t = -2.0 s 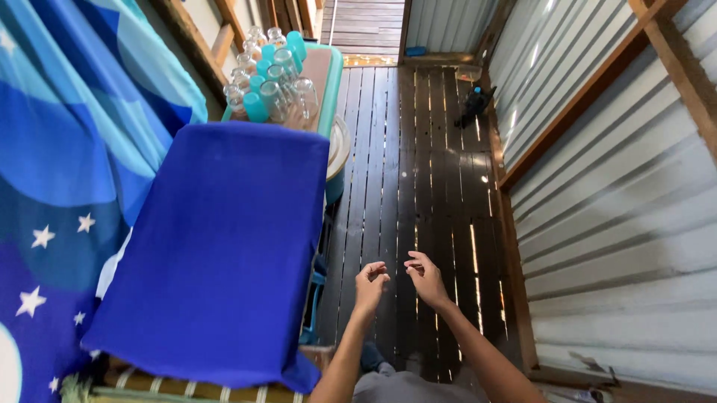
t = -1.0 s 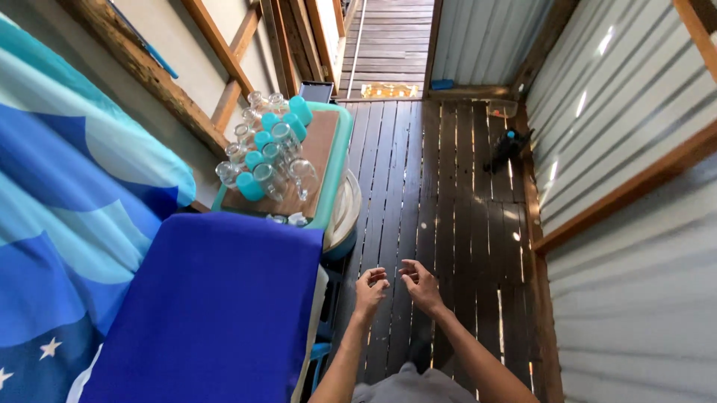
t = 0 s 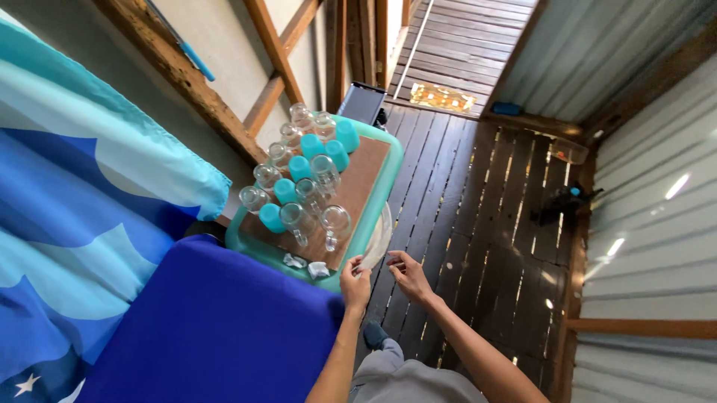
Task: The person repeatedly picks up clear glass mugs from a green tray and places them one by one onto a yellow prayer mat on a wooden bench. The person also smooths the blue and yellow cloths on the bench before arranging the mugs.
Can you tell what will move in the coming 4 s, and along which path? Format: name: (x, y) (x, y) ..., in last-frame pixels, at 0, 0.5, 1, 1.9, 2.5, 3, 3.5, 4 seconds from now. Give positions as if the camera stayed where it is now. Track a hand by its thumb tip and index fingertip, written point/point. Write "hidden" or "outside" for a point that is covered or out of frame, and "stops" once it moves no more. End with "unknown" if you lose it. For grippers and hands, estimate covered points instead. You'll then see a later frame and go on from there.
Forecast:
wide clear glass mug: (335, 224) (335, 224) (360, 233) (358, 245) (352, 254) (322, 290) (271, 358) outside
left hand: (367, 269)/(362, 258) (357, 245)/(341, 230) (361, 244)/(344, 228) (352, 251)/(338, 234) (346, 265)/(330, 251) (315, 298)/(291, 289) (259, 386)/(232, 388) outside
right hand: (392, 267)/(391, 253) (381, 241)/(380, 229) (369, 236)/(372, 205) (361, 249)/(356, 214) (349, 258)/(345, 225) (321, 303)/(308, 263) (266, 388)/(238, 342) outside

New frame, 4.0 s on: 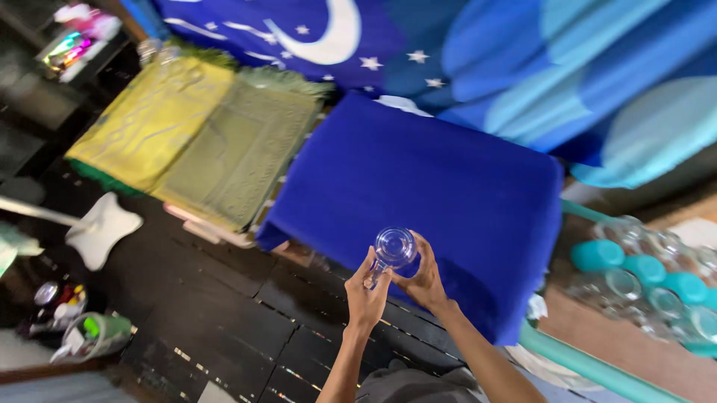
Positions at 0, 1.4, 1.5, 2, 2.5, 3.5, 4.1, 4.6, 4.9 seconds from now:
wide clear glass mug: (394, 250) (191, 210) (186, 207) (157, 198) (126, 188) (124, 135) (151, 118) (167, 107) (176, 96)
left hand: (388, 270)/(371, 248) (205, 229)/(190, 228) (196, 225)/(182, 224) (165, 213)/(153, 213) (129, 203)/(120, 200) (119, 149)/(122, 147) (139, 131)/(143, 123) (137, 109)/(143, 90) (154, 101)/(157, 85)
right hand: (387, 272)/(410, 234) (211, 234)/(209, 196) (206, 233)/(206, 196) (178, 222)/(179, 188) (143, 211)/(149, 179) (119, 150)/(134, 127) (147, 131)/(164, 109) (173, 126)/(189, 113) (176, 112)/(188, 95)

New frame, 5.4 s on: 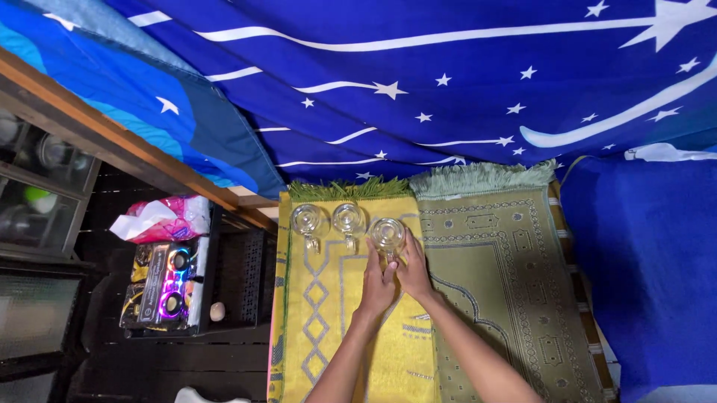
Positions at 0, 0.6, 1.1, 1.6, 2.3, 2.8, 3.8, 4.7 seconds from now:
wide clear glass mug: (387, 236) (387, 217) (388, 214) (392, 221) (392, 221) (392, 221) hidden hidden
left hand: (391, 264)/(369, 237) (392, 240)/(368, 216) (392, 235)/(368, 212) (401, 260)/(380, 238) (442, 324)/(446, 306) (521, 373)/(532, 360) outside outside
right hand: (395, 259)/(407, 227) (390, 237)/(404, 206) (396, 236)/(406, 204) (409, 261)/(413, 239) (464, 324)/(471, 303) (543, 378)/(560, 364) outside outside

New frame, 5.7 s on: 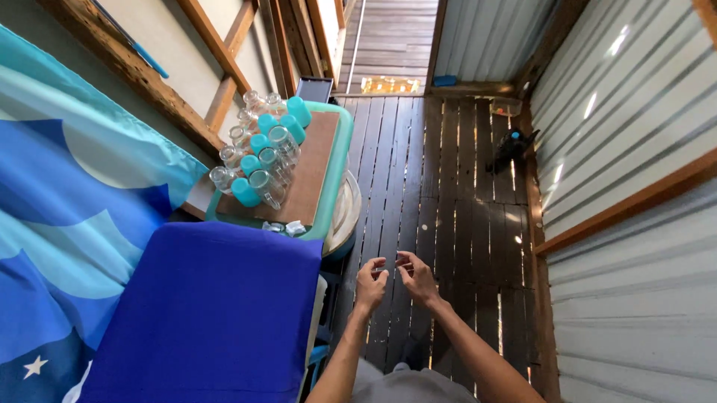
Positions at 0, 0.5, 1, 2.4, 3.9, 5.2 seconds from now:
tall clear glass mug: (266, 188) (266, 188) (266, 188) (288, 190) (278, 222) (243, 362)
left hand: (385, 271)/(384, 259) (381, 217)/(378, 209) (356, 186)/(353, 180) (290, 180)/(265, 177) (269, 208)/(241, 206) (243, 347)/(215, 379)
right hand: (401, 267)/(399, 253) (394, 212)/(391, 201) (368, 179)/(364, 169) (298, 176)/(284, 159) (276, 211)/(266, 187) (251, 352)/(216, 334)

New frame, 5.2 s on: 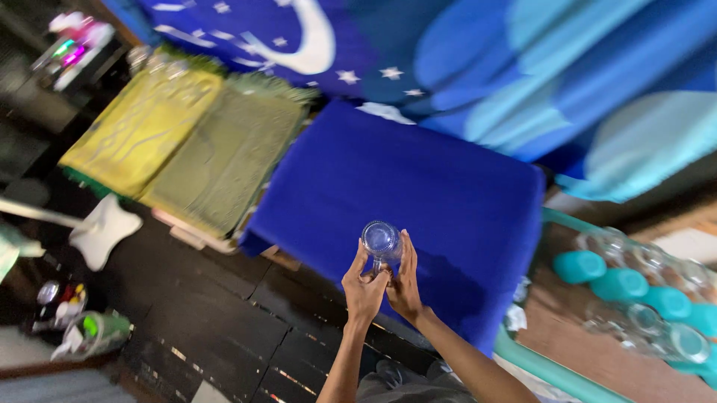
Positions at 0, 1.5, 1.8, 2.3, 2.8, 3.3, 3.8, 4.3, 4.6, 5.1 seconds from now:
tall clear glass mug: (382, 243) (182, 238) (165, 228) (151, 217) (120, 206) (102, 187) (112, 154) (133, 137) (137, 124) (152, 113)
left hand: (383, 268)/(361, 238) (162, 245)/(140, 243) (146, 231)/(125, 230) (123, 219)/(103, 218) (77, 210)/(62, 206) (59, 190)/(48, 184) (62, 151)/(57, 144) (86, 130)/(86, 121) (86, 117)/(91, 105) (106, 111)/(113, 98)
right hand: (380, 269)/(404, 238) (169, 247)/(169, 215) (149, 233)/(138, 202) (139, 221)/(130, 193) (103, 214)/(102, 187) (68, 192)/(71, 166) (87, 159)/(96, 136) (109, 138)/(121, 120) (110, 125)/(123, 109) (119, 110)/(131, 97)

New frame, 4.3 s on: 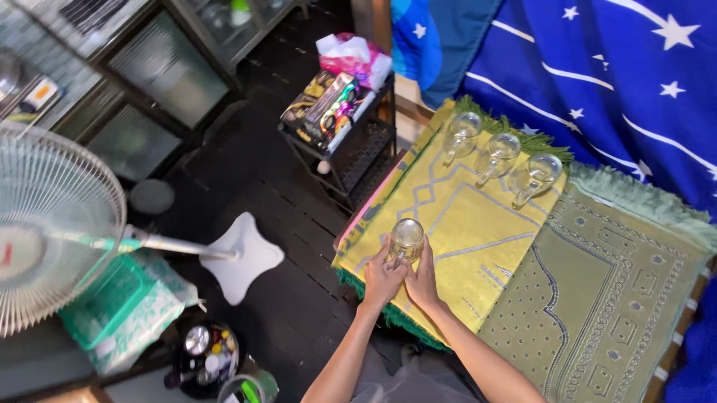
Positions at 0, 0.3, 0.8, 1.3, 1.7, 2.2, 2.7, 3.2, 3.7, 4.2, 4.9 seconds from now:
tall clear glass mug: (406, 241) (405, 215) (411, 187) (420, 174) (424, 167) (425, 168) (425, 164) (424, 164) (422, 170) stops
left hand: (405, 262)/(387, 235) (400, 238)/(391, 208) (404, 217)/(397, 188) (413, 206)/(407, 173) (415, 199)/(411, 163) (419, 196)/(415, 160) (417, 194)/(412, 156) (418, 193)/(412, 156) (408, 207)/(405, 181) (425, 242)/(430, 234) (492, 347)/(505, 344)
right hand: (405, 259)/(426, 235) (404, 237)/(426, 216) (407, 209)/(431, 195) (417, 201)/(438, 183) (416, 193)/(444, 180) (416, 190)/(445, 185) (412, 189)/(444, 181) (413, 190)/(444, 177) (426, 197)/(445, 185) (443, 235)/(459, 224) (507, 369)/(532, 371)

